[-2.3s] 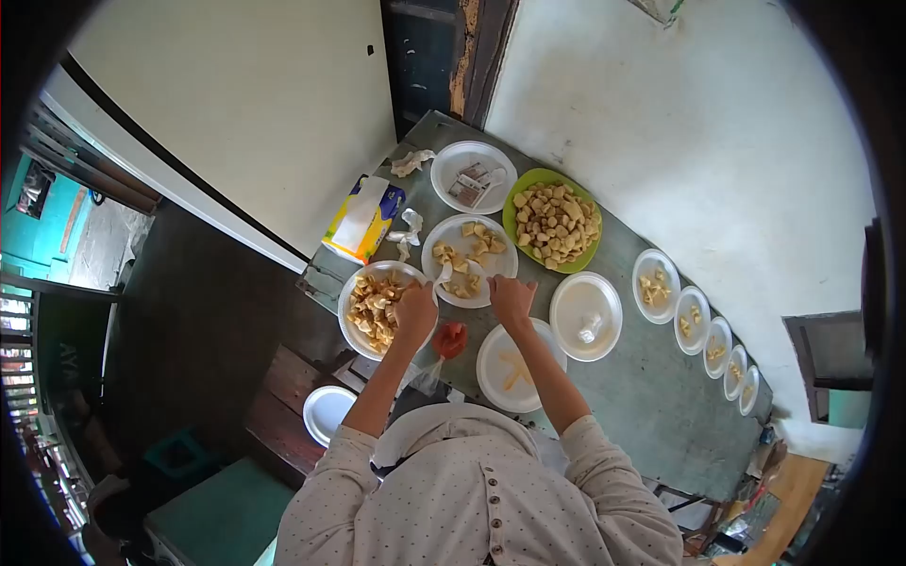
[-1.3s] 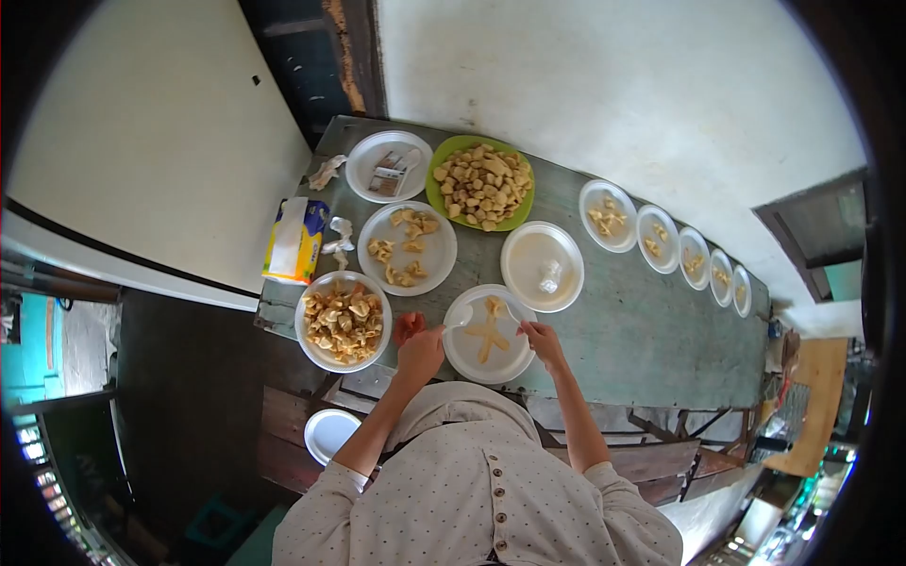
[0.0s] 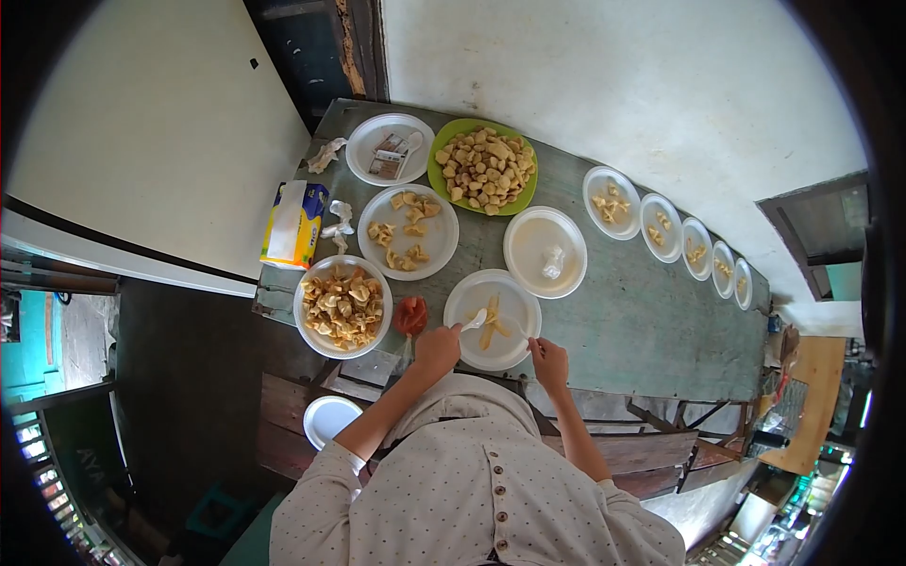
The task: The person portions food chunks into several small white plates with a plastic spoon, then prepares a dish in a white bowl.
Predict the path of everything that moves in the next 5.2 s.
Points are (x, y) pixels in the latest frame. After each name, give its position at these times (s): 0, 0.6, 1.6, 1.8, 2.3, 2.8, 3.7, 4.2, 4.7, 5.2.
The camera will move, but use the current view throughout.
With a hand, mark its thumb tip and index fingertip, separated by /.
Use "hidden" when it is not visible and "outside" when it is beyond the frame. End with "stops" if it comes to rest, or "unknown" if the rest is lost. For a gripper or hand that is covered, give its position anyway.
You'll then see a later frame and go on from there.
white plastic spoon: (473, 323) (469, 325) (419, 290) (411, 290) (380, 269) (364, 298) (469, 301) (447, 304) (424, 303) (402, 305)
white plastic spoon: (514, 328) (519, 316) (500, 313) (498, 322) (436, 247) (395, 250) (516, 305) (509, 311) (466, 253) (392, 234)
left hand: (452, 337)/(457, 330) (447, 338)/(449, 336) (406, 307)/(405, 308) (398, 308)/(398, 310) (371, 294)/(371, 292) (357, 321)/(357, 311) (449, 320)/(453, 310) (429, 322)/(431, 315) (410, 322)/(412, 313) (391, 327)/(392, 317)
right hand: (532, 339)/(533, 347) (536, 329)/(536, 338) (516, 315)/(518, 322) (513, 320)/(518, 325) (459, 256)/(460, 260) (407, 248)/(411, 256) (533, 315)/(531, 322) (524, 315)/(525, 322) (488, 263)/(490, 271) (406, 237)/(409, 246)

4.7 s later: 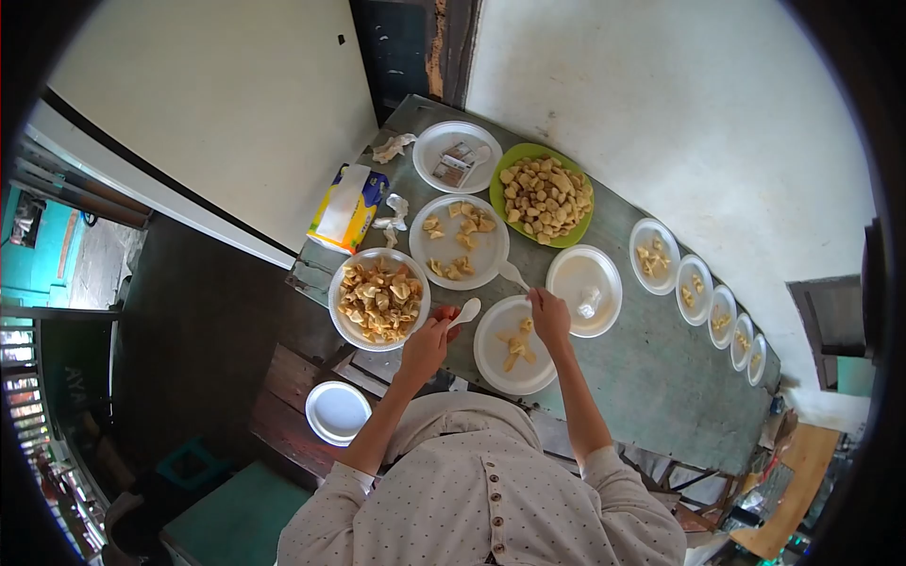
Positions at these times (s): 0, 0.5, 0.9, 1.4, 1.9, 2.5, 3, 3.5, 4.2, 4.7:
white plastic spoon: (464, 314) (442, 311) (447, 309) (437, 295) (425, 308) (480, 333) (486, 337) (493, 339) (486, 324) (461, 291)
white plastic spoon: (514, 276) (444, 241) (482, 264) (455, 251) (447, 255) (525, 331) (531, 338) (524, 351) (528, 348) (487, 260)
left hand: (446, 330)/(450, 322) (427, 331)/(429, 321) (431, 328)/(432, 319) (421, 315)/(423, 305) (410, 330)/(411, 321) (462, 346)/(464, 339) (468, 351)/(469, 345) (474, 350)/(477, 343) (468, 339)/(470, 331) (444, 310)/(445, 303)
right hand: (533, 290)/(532, 298) (458, 246)/(458, 255) (506, 277)/(502, 287) (471, 255)/(477, 264) (468, 261)/(467, 271) (542, 338)/(543, 347) (545, 341)/(546, 345) (549, 358)/(550, 362) (553, 355)/(554, 361) (509, 272)/(508, 281)

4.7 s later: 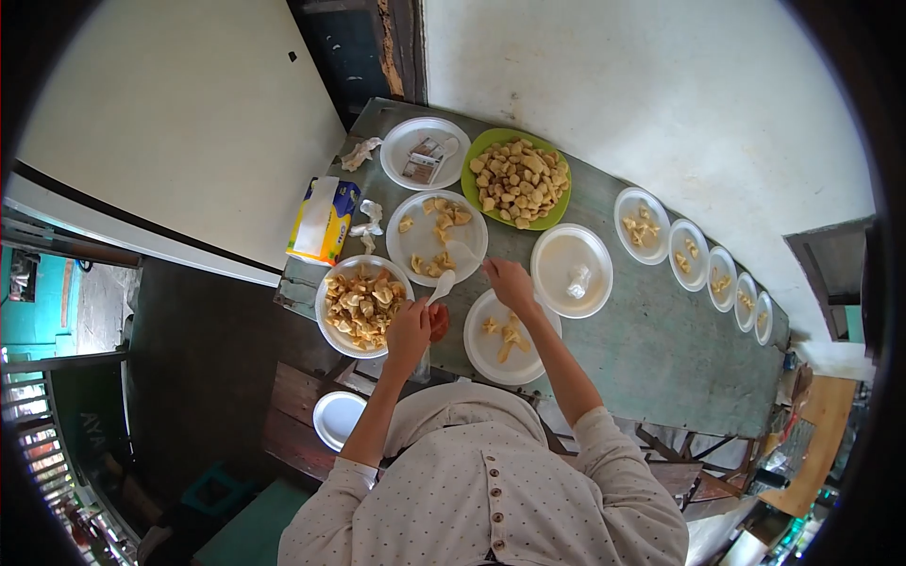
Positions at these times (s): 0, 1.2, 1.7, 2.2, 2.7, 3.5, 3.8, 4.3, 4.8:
white plastic spoon: (440, 289) (480, 311) (508, 328) (490, 313) (433, 285) (414, 278) stops
white plastic spoon: (464, 253) (538, 311) (547, 357) (540, 337) (464, 273) (464, 222) (465, 217) (460, 216) (453, 247)
left hand: (425, 309)/(427, 302) (459, 326)/(462, 315) (485, 341)/(488, 331) (470, 329)/(472, 319) (418, 308)/(418, 299) (400, 300)/(400, 290) stops
right hand: (487, 263)/(488, 272) (558, 321)/(548, 331) (566, 370)/(562, 377) (556, 349)/(551, 353) (492, 283)/(496, 290) (485, 239)/(485, 243) (486, 232)/(488, 236) (480, 227)/(479, 234) (469, 243)/(466, 253)

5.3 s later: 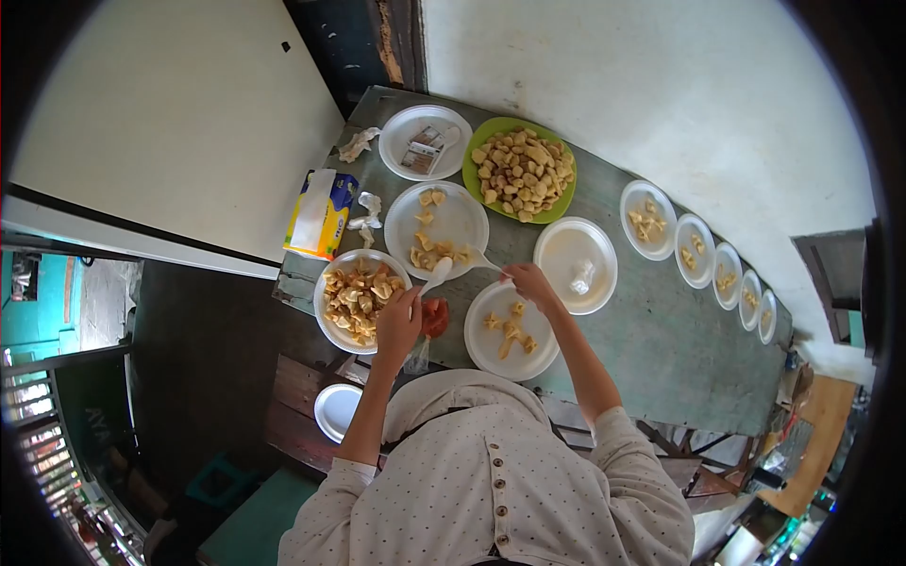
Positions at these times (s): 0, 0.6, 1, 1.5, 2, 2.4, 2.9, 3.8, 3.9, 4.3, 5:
white plastic spoon: (436, 276) (492, 330) (484, 330) (472, 314) (491, 325) (482, 324) (444, 279) (480, 256) (491, 258) (570, 286) (663, 321)
white plastic spoon: (484, 262) (527, 355) (526, 353) (547, 341) (547, 359) (549, 355) (474, 256) (440, 211) stops
white plate with a few food chunks: (512, 331) (512, 331) (512, 331) (512, 331) (512, 331) (512, 331) (512, 331) (530, 351) (540, 359) (590, 377) (671, 369)
left hand: (418, 299)/(418, 290) (468, 343)/(472, 333) (461, 342)/(464, 334) (451, 331)/(453, 324) (467, 339)/(471, 330) (459, 338)/(463, 329) (426, 302)/(428, 294) (460, 276)/(460, 266) (469, 277)/(471, 268) (551, 301)/(550, 292) (653, 336)/(651, 326)
right hand: (505, 269)/(503, 281) (546, 370)/(543, 377) (545, 371)/(544, 373) (565, 367)/(562, 368) (565, 380)/(562, 385) (568, 377)/(565, 380) (495, 285)/(496, 278) (566, 370)/(580, 361) (576, 376)/(589, 368) (620, 393)/(631, 385) (684, 393)/(690, 388)

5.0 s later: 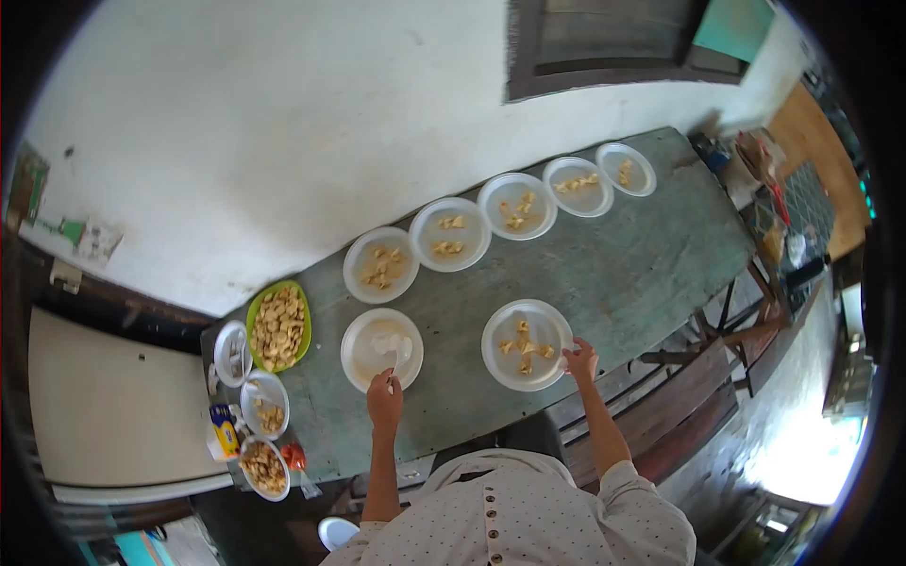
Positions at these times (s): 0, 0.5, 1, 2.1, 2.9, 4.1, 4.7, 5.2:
white plastic spoon: (399, 355) (432, 316) (485, 316) (488, 339) (333, 430) (265, 409) stops
white plate with a few food chunks: (527, 345) (638, 259) (663, 226) stops
empty white plate with sauce stains: (382, 351) (382, 351) (382, 351) (382, 351) (382, 351) (393, 390) (405, 397) (412, 412)
crumpled white tissue: (388, 342) (388, 342) (388, 342) (388, 342) (388, 342) (388, 342) (402, 392) (419, 399)
left hand: (392, 378)/(390, 370) (451, 331)/(443, 326) (513, 324)/(505, 323) (489, 368)/(483, 361) (337, 461)/(327, 455) (267, 434)/(258, 428) (359, 432)/(357, 424) (373, 452)/(367, 443)
right hand: (564, 351)/(572, 338) (658, 282)/(665, 278) (678, 248)/(683, 249) (537, 352)/(535, 339) (429, 388)/(422, 366) (410, 405)/(404, 383) (383, 416)/(371, 407) (398, 425)/(393, 415)

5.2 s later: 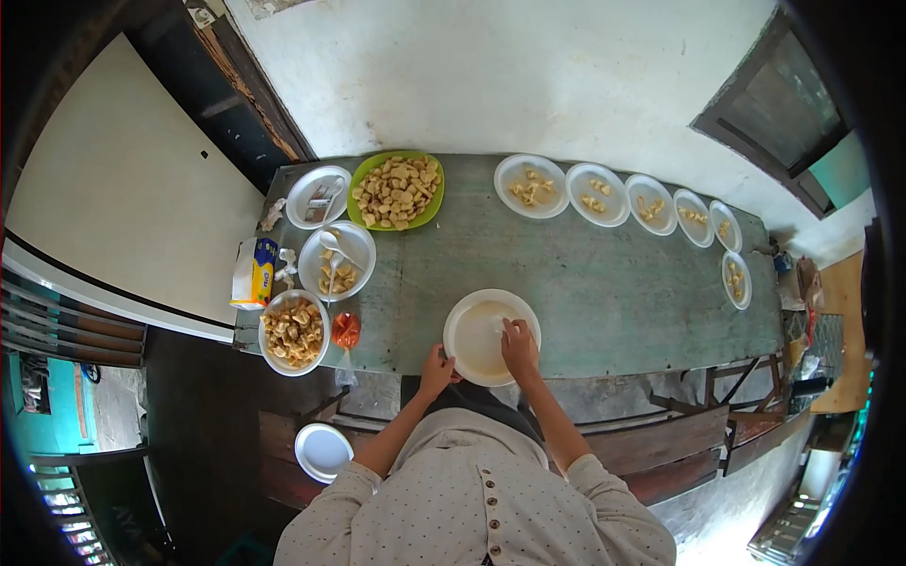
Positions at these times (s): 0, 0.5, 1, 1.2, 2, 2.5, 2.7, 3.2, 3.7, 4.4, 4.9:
empty white plate with sauce stains: (491, 337) (496, 348) (495, 347) (496, 347) (495, 348) (496, 349) (495, 348) (496, 348) (496, 348) (495, 347) (487, 360)
crumpled white tissue: (505, 325) (495, 312) (462, 348) (464, 368) (477, 363) (472, 322) (460, 342) (497, 314) (463, 341) (498, 316) (457, 355)
left hand: (453, 356)/(446, 345) (456, 367)/(450, 351) (455, 366)/(448, 350) (456, 367)/(449, 351) (456, 367)/(450, 351) (455, 368)/(450, 350) (456, 367)/(450, 348) (457, 369)/(449, 350) (457, 369)/(448, 349) (455, 368)/(447, 349) (451, 375)/(445, 381)
right hand: (506, 333)/(506, 321) (493, 320)/(492, 314) (463, 355)/(460, 350) (471, 373)/(465, 367) (481, 366)/(473, 361) (474, 326)/(468, 318) (462, 344)/(457, 339) (494, 323)/(491, 315) (466, 353)/(459, 343) (499, 326)/(493, 313) (461, 363)/(453, 359)

